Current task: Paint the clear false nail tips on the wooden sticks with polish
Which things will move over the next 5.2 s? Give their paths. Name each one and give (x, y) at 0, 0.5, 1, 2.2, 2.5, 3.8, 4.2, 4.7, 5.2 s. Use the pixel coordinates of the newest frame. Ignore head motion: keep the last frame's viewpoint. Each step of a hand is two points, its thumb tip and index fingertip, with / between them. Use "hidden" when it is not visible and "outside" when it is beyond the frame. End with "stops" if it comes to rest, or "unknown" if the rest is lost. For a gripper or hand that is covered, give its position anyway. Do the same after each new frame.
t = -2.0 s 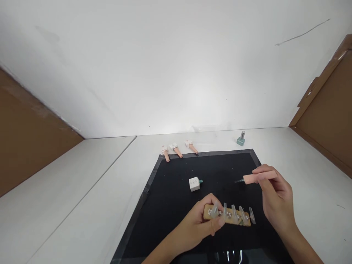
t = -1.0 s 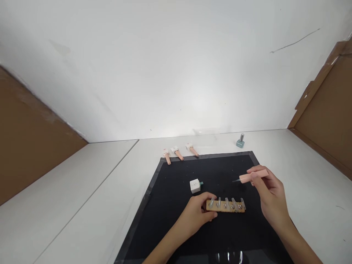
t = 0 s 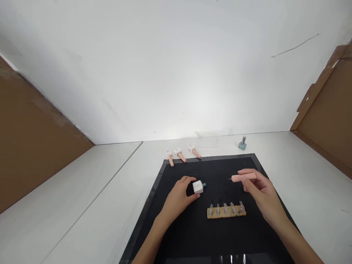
pink polish brush cap: (243, 177) (242, 188) (239, 205) (240, 205) (239, 207) (236, 193) (228, 194) (230, 195) (229, 197)
white square polish bottle: (198, 187) (203, 186) (203, 190) (206, 188) (208, 188) (216, 198) (209, 194) (210, 198) (210, 200)
left hand: (197, 192)/(196, 182) (200, 184)/(209, 189) (199, 187)/(215, 181) (201, 185)/(216, 180) (204, 186)/(218, 181) (221, 209)/(214, 199) (211, 199)/(206, 196) (215, 209)/(208, 198) (214, 212)/(205, 202)
right hand: (240, 175)/(236, 179) (241, 187)/(234, 192) (242, 215)/(225, 205) (246, 217)/(224, 197) (245, 220)/(223, 201) (234, 181)/(245, 201) (235, 196)/(221, 199) (229, 188)/(227, 204) (228, 192)/(221, 200)

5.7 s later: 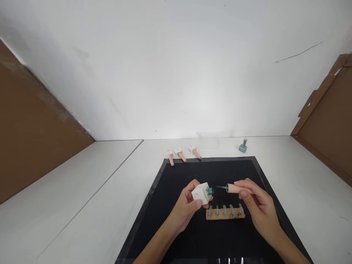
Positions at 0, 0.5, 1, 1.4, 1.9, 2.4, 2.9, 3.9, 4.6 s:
pink polish brush cap: (240, 188) (235, 191) (230, 201) (228, 198) (226, 196) (227, 200) (228, 203) (245, 187) (247, 191)
white square polish bottle: (201, 194) (201, 195) (204, 198) (209, 200) (207, 196) (206, 202) (210, 206) (201, 181) (203, 186)
left hand: (205, 202)/(202, 196) (201, 203)/(201, 196) (204, 201)/(204, 201) (212, 212)/(203, 201) (211, 206)/(201, 198) (210, 216)/(199, 202) (213, 220)/(203, 206) (208, 185)/(201, 184) (195, 205)/(206, 180)
right hand: (241, 188)/(231, 186) (240, 193)/(229, 194) (238, 201)/(224, 207) (233, 198)/(222, 198) (229, 199)/(219, 194) (229, 192)/(219, 200) (229, 194)/(222, 206) (249, 186)/(237, 183) (251, 195)/(242, 195)

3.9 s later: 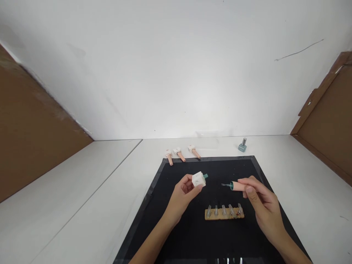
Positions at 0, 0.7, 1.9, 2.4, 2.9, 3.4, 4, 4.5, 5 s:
wooden stand with clear nail tips: (224, 213) (224, 213) (223, 205) (220, 204) (213, 206) (217, 211) (217, 212) (214, 209) (215, 209)
pink polish brush cap: (244, 187) (245, 191) (246, 176) (235, 180) (239, 179) (234, 203) (237, 200) (240, 185) (235, 195)
left hand: (205, 184)/(199, 184) (192, 206)/(204, 180) (209, 210)/(208, 184) (217, 210)/(213, 193) (217, 208)/(211, 209) (220, 211)/(215, 212) (219, 213)/(215, 213) (217, 207)/(214, 208) (218, 207)/(215, 209)
right hand: (247, 186)/(236, 182) (250, 195)/(240, 195) (248, 175)/(244, 174) (237, 177)/(235, 177) (240, 174)/(238, 172) (233, 198)/(231, 205) (236, 196)/(234, 202) (246, 183)/(241, 190) (236, 186)/(236, 201)

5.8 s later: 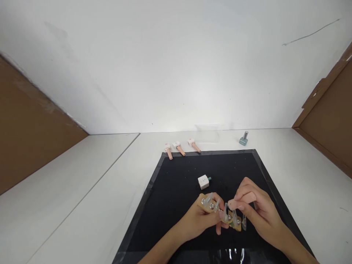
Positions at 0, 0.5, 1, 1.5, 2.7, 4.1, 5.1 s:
wooden stand with clear nail tips: (223, 213) (222, 213) (224, 213) (225, 214) (223, 211) (217, 219) (223, 219)
pink polish brush cap: (241, 201) (246, 202) (242, 203) (244, 208) (241, 205) (250, 187) (244, 205)
left hand: (228, 213)/(222, 213) (226, 213)/(220, 213) (231, 215)/(224, 215) (236, 224)/(224, 217) (225, 223)/(223, 215) (219, 217)/(216, 216) (226, 217)/(222, 216)
right hand: (235, 200)/(237, 213) (248, 201)/(244, 216) (235, 203)/(238, 216) (242, 206)/(243, 222) (235, 205)/(237, 215) (258, 189)/(248, 196) (239, 205)/(236, 210)

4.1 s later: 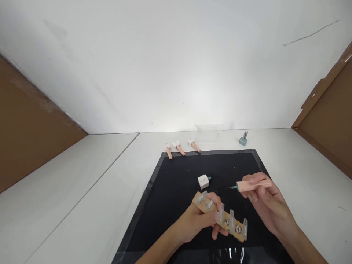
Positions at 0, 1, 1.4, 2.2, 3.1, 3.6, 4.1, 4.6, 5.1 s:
wooden stand with clear nail tips: (220, 217) (225, 216) (224, 217) (226, 214) (226, 213) stops
pink polish brush cap: (253, 185) (247, 203) (249, 197) (247, 201) (246, 200) (244, 204) (249, 201) (251, 201) (246, 204)
left hand: (222, 214)/(218, 214) (229, 214)/(224, 214) (227, 215)/(223, 215) (236, 222)/(225, 217) (223, 224)/(224, 217) (225, 222)/(225, 216) (224, 222)/(225, 215) (225, 225)/(224, 216) (225, 220)/(225, 214)
right hand: (261, 186)/(251, 194) (242, 203)/(239, 208) (247, 194)/(244, 203) (239, 196)/(243, 209) (239, 195)/(244, 209) (236, 201)/(241, 214) (241, 199)/(242, 211) (245, 201)/(245, 210) (238, 201)/(241, 212)

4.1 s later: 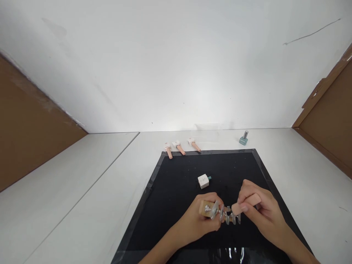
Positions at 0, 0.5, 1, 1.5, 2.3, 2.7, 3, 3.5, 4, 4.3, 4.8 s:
wooden stand with clear nail tips: (223, 213) (222, 214) (223, 213) (219, 213) (220, 215) (218, 215) (220, 217) (220, 224) (220, 227) (223, 227) (224, 227)
left hand: (221, 224)/(222, 217) (222, 226)/(221, 218) (222, 222)/(222, 216) (227, 226)/(219, 216) (221, 216)/(218, 215) (222, 215)/(218, 212) (220, 215)/(219, 213) (219, 218)/(217, 217) (221, 227)/(219, 223) (224, 225)/(221, 223) (227, 232)/(221, 225)
right hand: (238, 201)/(239, 213) (242, 204)/(242, 213) (234, 204)/(238, 215) (242, 195)/(241, 205) (241, 204)/(236, 207) (247, 214)/(237, 213) (245, 214)/(235, 212) (245, 210)/(236, 208) (252, 209)/(240, 209) (244, 208)/(240, 215) (243, 206)/(239, 213)

